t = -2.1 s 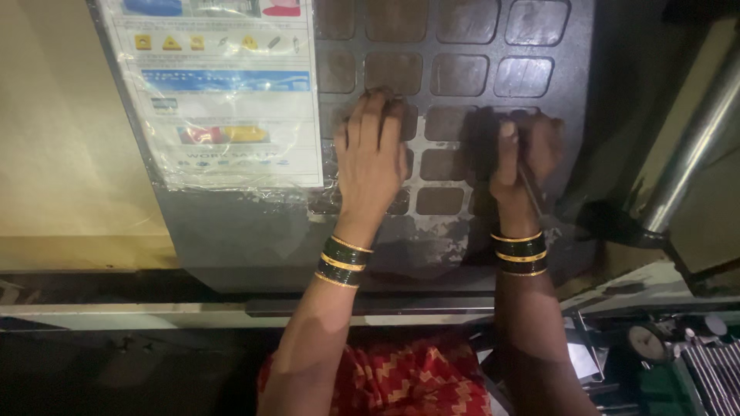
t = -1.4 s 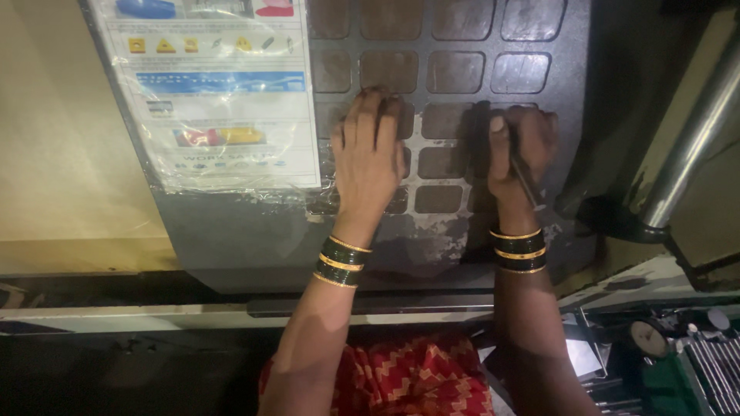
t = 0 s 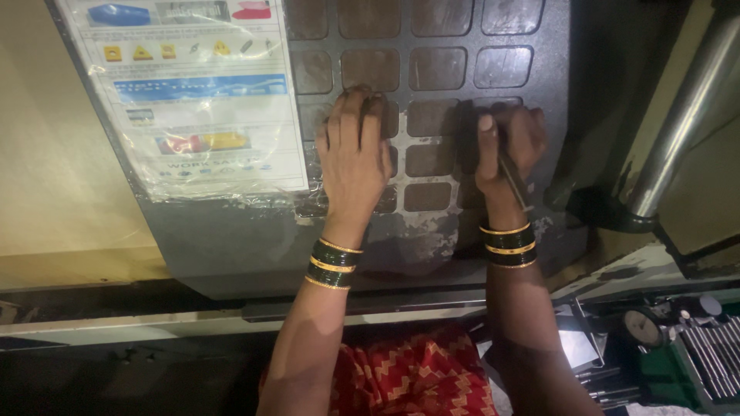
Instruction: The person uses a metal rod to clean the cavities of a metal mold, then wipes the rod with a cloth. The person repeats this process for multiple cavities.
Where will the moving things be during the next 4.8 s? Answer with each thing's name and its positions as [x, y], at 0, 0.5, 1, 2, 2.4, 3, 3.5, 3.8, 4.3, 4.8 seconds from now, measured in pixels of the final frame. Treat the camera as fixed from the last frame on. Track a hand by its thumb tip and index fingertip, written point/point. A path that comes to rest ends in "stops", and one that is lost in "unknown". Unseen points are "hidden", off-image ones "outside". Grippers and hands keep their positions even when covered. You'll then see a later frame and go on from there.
steel rod: [511, 176] [510, 174] [510, 172] [508, 167] [485, 132] [483, 133] [482, 135] [483, 134] [488, 136] [491, 137]
right hand: [488, 118]/[490, 127] [484, 115]/[491, 122] [484, 115]/[488, 124] [495, 110]/[494, 102] [462, 92]/[470, 83] [463, 95]/[472, 86] [462, 97]/[467, 86] [462, 97]/[469, 86] [469, 100]/[473, 94] [471, 100]/[478, 96]

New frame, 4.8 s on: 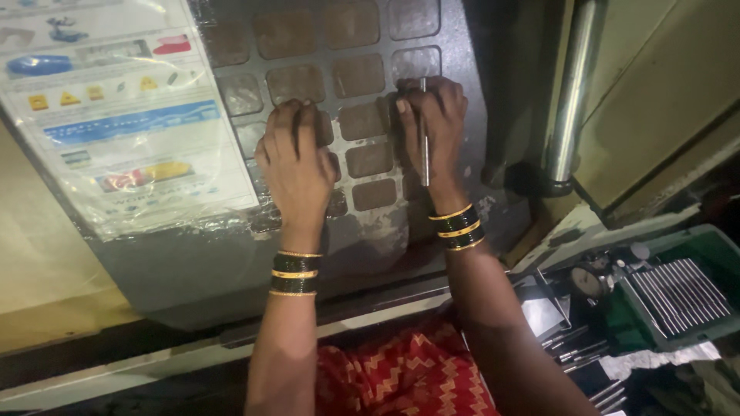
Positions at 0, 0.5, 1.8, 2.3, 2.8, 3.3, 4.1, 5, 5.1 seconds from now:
grey sliding machine door: [296, 84] [296, 84] [296, 84] [296, 84] [296, 84] [296, 84] [296, 84] [80, 139] [33, 142]
steel rod: [424, 133] [426, 133] [425, 133] [424, 133] [422, 133] [424, 134] [570, 170] [430, 240] [394, 248]
left hand: [318, 148]/[307, 102] [318, 148]/[307, 102] [317, 148]/[307, 104] [316, 149]/[306, 104] [317, 151]/[306, 106] [318, 152]/[306, 107] [320, 149]/[304, 106] [343, 205]/[334, 185] [311, 217]/[310, 188]
right hand: [401, 101]/[405, 97] [403, 102]/[408, 96] [402, 102]/[410, 98] [401, 101]/[410, 99] [398, 104]/[407, 100] [399, 103]/[405, 99] [552, 138]/[536, 145] [381, 202]/[363, 216] [343, 216]/[329, 225]

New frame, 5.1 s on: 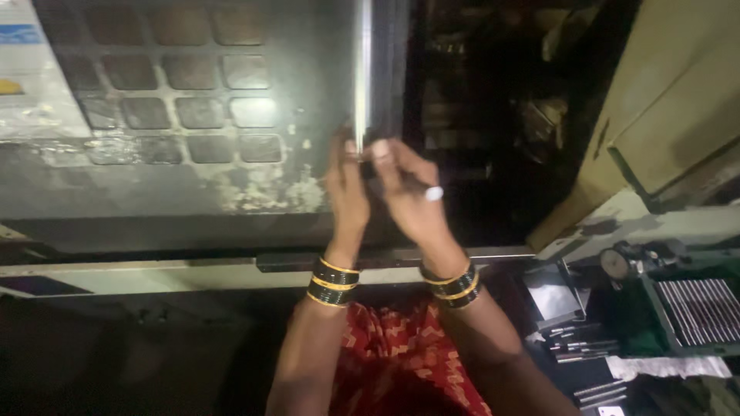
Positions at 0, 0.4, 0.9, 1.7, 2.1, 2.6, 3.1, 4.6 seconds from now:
grey sliding machine door: [120, 37] [35, 44] [21, 13] outside outside outside outside [23, 15]
steel rod: [421, 187] [377, 188] [396, 142] [410, 137] [392, 154] [383, 118] [364, 108] [361, 114]
steel rod: hidden [362, 94] [362, 94] [397, 107] [410, 107] [409, 118] [389, 109] [385, 117]
left hand: [347, 147]/[350, 122] [248, 169]/[269, 163] [248, 205]/[261, 173] [291, 190]/[273, 165] [274, 189]/[296, 155] [275, 192]/[290, 158] [272, 194]/[286, 157] [259, 203]/[264, 170]
right hand: [377, 148]/[363, 157] [342, 163]/[315, 177] [370, 137]/[373, 142] [417, 116]/[401, 123] [393, 124]/[380, 144] [394, 112]/[384, 119] [371, 100]/[365, 114] [367, 141]/[371, 112]

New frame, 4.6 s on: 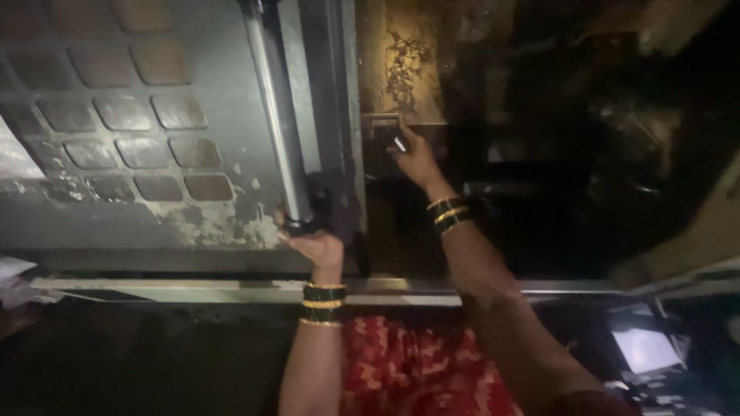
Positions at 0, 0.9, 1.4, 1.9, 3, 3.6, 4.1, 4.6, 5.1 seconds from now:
grey sliding machine door: [42, 69] [172, 154] [277, 124] [312, 132] [422, 191] stops
steel rod: [400, 146] outside outside outside outside [651, 336] [626, 333] [623, 324] [615, 309]
left hand: [278, 234]/[282, 197] [288, 204]/[317, 184] [455, 217]/[435, 185] [605, 236]/[550, 180] [596, 329]/[602, 317] [583, 343]/[590, 338] [600, 332]/[601, 326] [570, 330]/[590, 320] [586, 307]/[593, 300]
right hand: [392, 150]/[395, 118] outside outside outside outside [640, 316]/[626, 321] [608, 333]/[616, 325] [611, 327]/[617, 319] [612, 313]/[622, 310]

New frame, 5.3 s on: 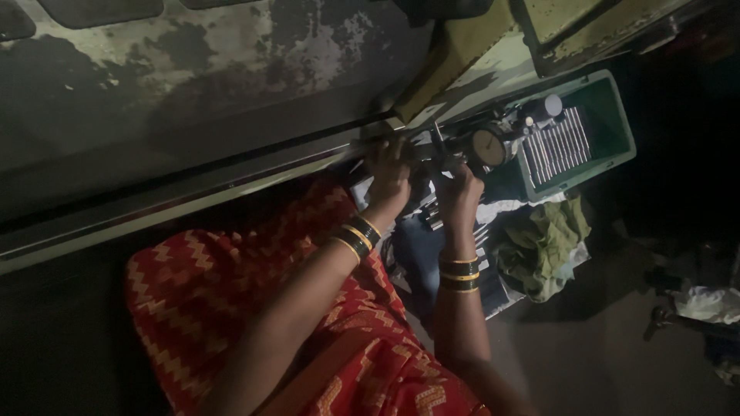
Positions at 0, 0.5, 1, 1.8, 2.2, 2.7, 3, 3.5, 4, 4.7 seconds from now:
steel rod: [434, 162] [437, 162] [456, 162] [500, 269] [492, 280] [490, 273] [483, 287] [464, 264] [414, 206] [354, 233]
notched metal gauge plate: [471, 284] [471, 284] [471, 284] [471, 284] [471, 284] [476, 287] [474, 292] [460, 275] [376, 225] [341, 226]
left hand: [403, 172]/[414, 148] [406, 179]/[411, 157] [410, 194]/[418, 177] [439, 266]/[442, 260] [438, 269]/[442, 263] [437, 270]/[440, 264] [439, 268]/[441, 264] [439, 278]/[440, 257] [352, 212]/[365, 220] [328, 218]/[349, 227]
right hand: [434, 167]/[440, 161] [435, 170]/[441, 165] [436, 184]/[439, 178] [489, 277]/[497, 277] [471, 280]/[482, 278] [470, 291]/[476, 271] [481, 281]/[476, 283] [466, 277]/[470, 267] [421, 226]/[416, 218] [372, 244]/[367, 229]

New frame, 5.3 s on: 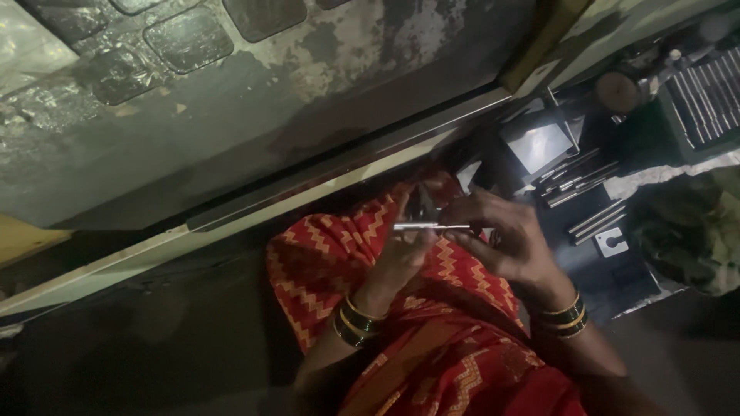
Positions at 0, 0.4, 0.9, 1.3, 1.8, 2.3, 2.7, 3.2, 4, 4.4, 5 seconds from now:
steel rod: [432, 226] [433, 226] [428, 230] [426, 227] [424, 228] [425, 214] [438, 231] [455, 192] [623, 268] [657, 248] [610, 240]
notched metal gauge plate: [416, 211] [415, 213] [409, 216] [408, 214] [415, 217] [421, 220] [428, 223] [430, 212] [591, 285] [587, 276] [587, 276]
left hand: [408, 207]/[425, 185] [415, 211]/[436, 205] [405, 210]/[428, 198] [415, 213]/[426, 198] [414, 206]/[429, 203] [409, 192]/[434, 202] [429, 214]/[428, 192] [406, 200]/[404, 192] [511, 254]/[515, 251] [514, 256]/[518, 252] [529, 252]/[533, 250]
right hand: [455, 236]/[447, 216] [449, 240]/[442, 227] [443, 242]/[439, 230] [445, 231]/[441, 225] [442, 237]/[433, 225] [442, 226]/[437, 226] [451, 245]/[445, 237] [450, 217]/[453, 201] [597, 272]/[602, 255] [639, 242]/[637, 237] [595, 248]/[611, 252]

